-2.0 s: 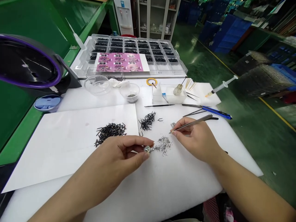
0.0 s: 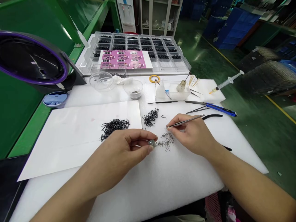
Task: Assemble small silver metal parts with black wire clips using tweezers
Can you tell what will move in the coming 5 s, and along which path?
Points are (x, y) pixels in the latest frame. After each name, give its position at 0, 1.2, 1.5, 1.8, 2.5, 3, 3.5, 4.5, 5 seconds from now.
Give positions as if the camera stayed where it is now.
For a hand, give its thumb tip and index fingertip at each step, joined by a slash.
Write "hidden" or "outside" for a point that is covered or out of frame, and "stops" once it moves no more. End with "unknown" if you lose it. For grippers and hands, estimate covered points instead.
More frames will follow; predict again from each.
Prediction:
silver metal tweezers: (185, 121) (195, 131) (194, 132) (194, 132) (194, 131) (191, 117) (185, 118) (196, 126) (195, 133)
left hand: (153, 146)/(154, 140) (156, 150)/(164, 141) (157, 148)/(164, 141) (157, 147)/(165, 140) (156, 147)/(167, 142) (155, 146)/(162, 139) (153, 147)/(159, 139) (156, 150)/(165, 144) (157, 151)/(167, 140)
right hand: (170, 128)/(168, 128) (164, 143)/(161, 142) (165, 145)/(162, 142) (164, 145)/(160, 142) (163, 144)/(161, 141) (169, 131)/(169, 129) (169, 129)/(168, 128) (166, 143)/(165, 138) (165, 145)/(163, 145)

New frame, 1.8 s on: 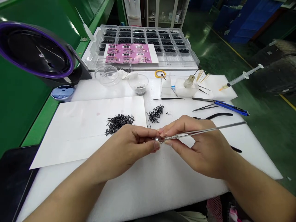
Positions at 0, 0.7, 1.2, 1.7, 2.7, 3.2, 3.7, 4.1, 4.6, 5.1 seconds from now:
silver metal tweezers: (203, 131) (203, 130) (200, 115) (191, 115) (206, 124) (204, 132) (204, 134) (205, 138) (196, 112) (191, 115)
left hand: (161, 145)/(170, 138) (161, 144)/(172, 140) (160, 143)/(167, 136) (158, 144)/(163, 136) (161, 147)/(170, 142) (162, 148)/(172, 138) (161, 147)/(172, 137) (159, 147)/(170, 141) (160, 144)/(164, 137) (160, 145)/(164, 134)
right hand: (169, 143)/(166, 139) (168, 142)/(166, 139) (174, 129)/(175, 126) (174, 126)/(173, 126) (172, 140)/(171, 136) (171, 143)/(168, 143) (170, 143)/(168, 143) (169, 144)/(168, 144) (178, 126)/(176, 124) (177, 126)/(174, 126)

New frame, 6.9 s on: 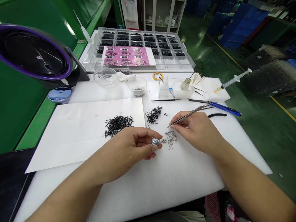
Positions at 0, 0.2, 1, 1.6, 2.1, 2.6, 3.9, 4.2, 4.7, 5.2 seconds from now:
silver metal tweezers: (186, 116) (186, 116) (187, 115) (187, 116) (200, 131) (198, 135) (196, 109) (184, 117) (179, 133) (175, 136)
small silver metal cap: (179, 120) (179, 120) (179, 120) (179, 120) (179, 120) (179, 120) (179, 120) (179, 120) (166, 138) (161, 138)
left hand: (163, 144)/(163, 139) (163, 145)/(164, 140) (161, 144)/(162, 139) (161, 141)/(159, 140) (160, 146)/(169, 149) (161, 146)/(170, 148) (157, 142)/(162, 140) (158, 139)/(161, 132) (162, 142)/(168, 144) (162, 142)/(166, 148)
right hand: (174, 126)/(172, 127) (173, 126)/(171, 127) (174, 126)/(173, 127) (174, 126)/(172, 127) (170, 145)/(166, 141) (170, 145)/(166, 144) (193, 113)/(183, 113) (182, 120)/(180, 123) (170, 137)/(163, 134) (170, 138)/(160, 137)

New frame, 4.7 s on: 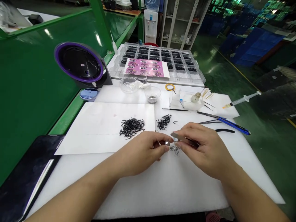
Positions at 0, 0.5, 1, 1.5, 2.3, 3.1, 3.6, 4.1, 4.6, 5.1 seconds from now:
silver metal tweezers: (187, 141) (184, 143) (187, 143) (186, 146) (185, 147) (185, 148) (193, 127) (243, 132) (223, 174) (219, 174)
small silver metal cap: (176, 142) (171, 142) (171, 140) (170, 142) (170, 143) (170, 143) (188, 130) (191, 131) stops
left hand: (171, 147)/(175, 149) (171, 146)/(173, 153) (168, 145)/(174, 150) (166, 145)/(168, 153) (168, 145)/(168, 155) (167, 147)/(169, 156) (164, 145)/(172, 151) (163, 149)/(174, 156) (164, 150)/(174, 155) (166, 150)/(174, 156)
right hand: (179, 143)/(173, 139) (178, 144)/(170, 142) (178, 142)/(169, 138) (177, 144)/(169, 140) (177, 146)/(167, 140) (177, 147)/(168, 142) (190, 131)/(188, 132) (223, 132)/(205, 128) (188, 157)/(186, 157) (184, 157)/(182, 158)

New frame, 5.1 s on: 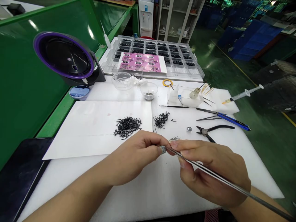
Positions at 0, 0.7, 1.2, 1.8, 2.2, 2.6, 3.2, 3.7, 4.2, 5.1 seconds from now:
silver metal tweezers: (222, 179) (222, 174) (224, 151) (219, 151) (217, 150) (217, 150) (221, 147) (193, 127) (205, 160) (199, 154)
small silver metal housing: (163, 149) (162, 150) (164, 153) (163, 153) (163, 153) (163, 153) (163, 153) (162, 150) (168, 145) (167, 144)
small silver metal cap: (189, 129) (189, 129) (189, 129) (189, 129) (189, 129) (189, 129) (189, 129) (189, 129) (173, 140) (171, 140)
left hand: (163, 152)/(173, 157) (164, 152)/(173, 159) (165, 156)/(173, 164) (164, 155)/(170, 165) (166, 155)/(174, 163) (166, 154)/(174, 162) (167, 154)/(171, 163) (166, 154)/(174, 156) (174, 149)/(180, 149) (171, 148)/(176, 147)
right hand: (183, 159)/(181, 162) (183, 158)/(182, 159) (184, 158)/(184, 150) (182, 159)/(180, 150) (181, 158)/(180, 149) (182, 157)/(179, 149) (189, 154)/(186, 147) (191, 129)/(186, 129) (179, 145)/(174, 141) (178, 143)/(173, 139)

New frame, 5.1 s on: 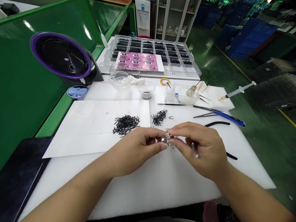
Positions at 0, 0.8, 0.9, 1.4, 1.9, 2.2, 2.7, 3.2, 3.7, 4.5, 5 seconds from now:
silver metal tweezers: (194, 148) (176, 116) (177, 116) (186, 116) (193, 126) (203, 135) (202, 137) (199, 136) (196, 134) (195, 137) (194, 139)
small silver metal cap: (167, 136) (160, 140) (160, 140) (162, 140) (165, 138) (165, 136) (165, 137) (165, 138) (165, 139) (162, 138) (161, 139)
black U-shaped wire clip: (171, 117) (170, 117) (170, 117) (175, 122) (170, 128) (168, 132) (168, 134) (167, 135) (167, 135) (163, 134) (162, 135)
left hand: (168, 143)/(173, 143) (162, 145)/(164, 141) (162, 145)/(164, 143) (164, 144)/(167, 143) (169, 142)/(169, 140) (170, 143)/(172, 138) (170, 146)/(171, 140) (170, 145)/(171, 141) (167, 143)/(170, 138) (164, 142)/(169, 136) (163, 143)/(168, 137)
right hand: (175, 138)/(170, 134) (172, 117)/(170, 118) (172, 117)/(170, 119) (178, 122)/(178, 123) (173, 129)/(168, 121) (174, 133)/(169, 130) (179, 138)/(167, 133) (175, 137)/(166, 136) (173, 137)/(165, 136) (168, 136)/(163, 134) (167, 137)/(163, 138)

